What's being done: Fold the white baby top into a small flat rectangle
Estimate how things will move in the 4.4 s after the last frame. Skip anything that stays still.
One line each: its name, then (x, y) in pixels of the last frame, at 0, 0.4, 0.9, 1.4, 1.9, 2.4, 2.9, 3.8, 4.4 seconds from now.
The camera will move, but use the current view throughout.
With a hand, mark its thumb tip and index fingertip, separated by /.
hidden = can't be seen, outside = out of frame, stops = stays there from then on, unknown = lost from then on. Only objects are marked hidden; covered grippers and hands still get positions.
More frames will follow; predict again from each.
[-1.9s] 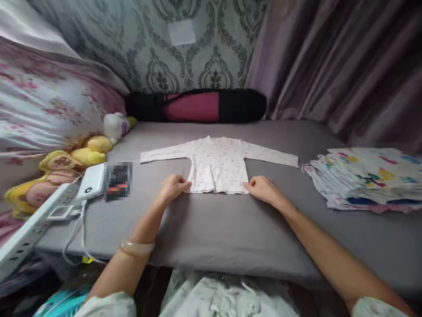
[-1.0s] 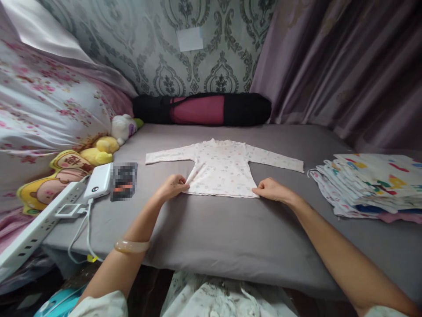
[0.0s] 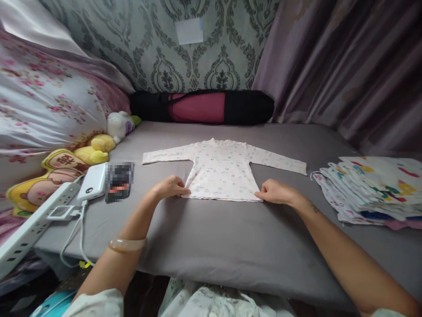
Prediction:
left hand: (189, 192)/(182, 194) (192, 161)/(190, 167) (190, 158)/(190, 159) (200, 158)/(201, 159) (215, 169)/(212, 162) (216, 181)/(212, 167) (215, 197)/(212, 179) (223, 170)/(223, 162) (220, 149)/(216, 142)
right hand: (257, 195)/(267, 200) (212, 171)/(208, 170) (194, 177)/(197, 163) (192, 194)/(187, 182) (224, 169)/(224, 160) (225, 182)/(225, 169) (228, 205)/(217, 194) (274, 165)/(267, 165) (224, 148)/(227, 142)

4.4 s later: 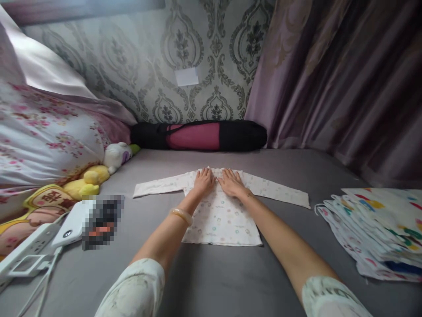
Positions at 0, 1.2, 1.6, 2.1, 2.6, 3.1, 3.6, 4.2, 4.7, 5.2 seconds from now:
left hand: (215, 178)/(212, 170) (215, 178)/(211, 170) (218, 178)/(216, 169) (244, 188)/(243, 177) (248, 193)/(245, 175) (225, 175)/(223, 171) (208, 179)/(203, 176) (200, 181)/(201, 170) (198, 184)/(203, 177) (199, 184)/(202, 180)

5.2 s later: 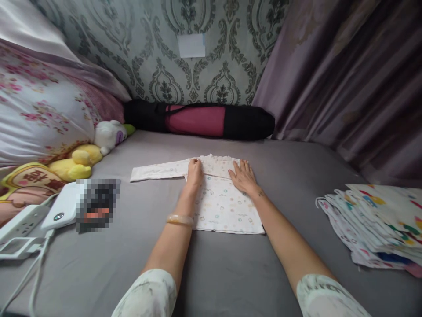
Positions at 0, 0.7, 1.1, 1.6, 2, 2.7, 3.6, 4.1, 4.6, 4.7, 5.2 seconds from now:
white patterned baby top: (224, 194) (216, 192) (216, 193) (214, 192) (214, 195) stops
left hand: (201, 171)/(204, 167) (197, 166)/(196, 164) (193, 166)/(192, 163) (188, 165)/(187, 163) (178, 162)/(179, 161) (148, 172)/(133, 174) (138, 146)/(139, 142) (166, 135)/(168, 130) (201, 142)/(200, 144) (216, 149)/(214, 150) (188, 160)/(193, 156)
right hand: (230, 171)/(235, 162) (225, 168)/(232, 160) (220, 165)/(225, 157) (209, 164)/(212, 156) (204, 166)/(206, 159) (194, 167)/(194, 160) (185, 173)/(188, 162) (179, 176)/(187, 161) (225, 158)/(217, 161) (233, 158)/(221, 161) (227, 168)/(226, 162)

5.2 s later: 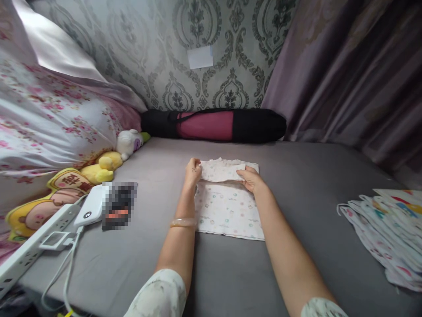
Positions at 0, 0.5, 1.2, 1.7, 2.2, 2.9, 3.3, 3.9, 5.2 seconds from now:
left hand: (198, 165)/(202, 160) (203, 177)/(206, 163) (214, 169)/(218, 160) (223, 173)/(220, 166) (221, 172)/(215, 165) (215, 170)/(207, 164) (216, 168)/(208, 162) (219, 171)/(210, 164) (221, 170)/(218, 164)
right hand: (236, 172)/(235, 166) (246, 170)/(244, 164) (239, 168)/(237, 160) unknown

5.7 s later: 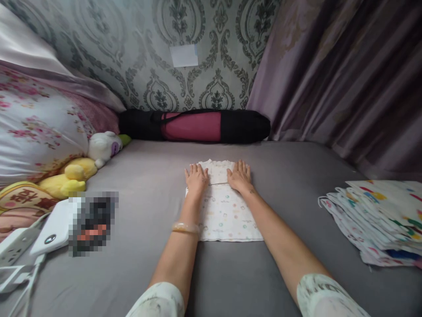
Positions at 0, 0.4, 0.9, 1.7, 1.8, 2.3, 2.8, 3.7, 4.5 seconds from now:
left hand: (206, 171)/(200, 165) (205, 171)/(197, 165) (207, 174)/(199, 166) (218, 193)/(216, 180) (216, 194)/(214, 181) (201, 202)/(199, 186) (198, 225)/(201, 209) (183, 231)/(191, 228) (183, 227)/(193, 219)
right hand: (228, 169)/(236, 163) (232, 170)/(240, 164) (234, 179)/(237, 168) (222, 193)/(219, 181) (224, 193)/(221, 181) (238, 203)/(234, 188) (247, 225)/(238, 210) (267, 233)/(251, 229) (268, 226)/(253, 221)

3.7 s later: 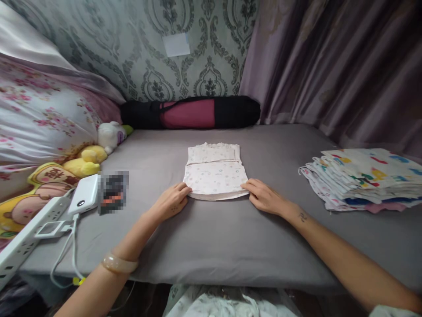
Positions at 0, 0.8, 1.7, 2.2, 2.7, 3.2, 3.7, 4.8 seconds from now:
left hand: (185, 195)/(192, 194) (185, 191)/(193, 187) (183, 185)/(185, 186) (189, 162)/(190, 166) (190, 155)/(192, 157) (191, 154)/(192, 155) (192, 156)/(190, 158) (190, 155)/(188, 158)
right hand: (252, 193)/(240, 192) (253, 187)/(242, 185) (261, 182)/(251, 182) (247, 160)/(245, 160) (243, 153)/(244, 153) stops

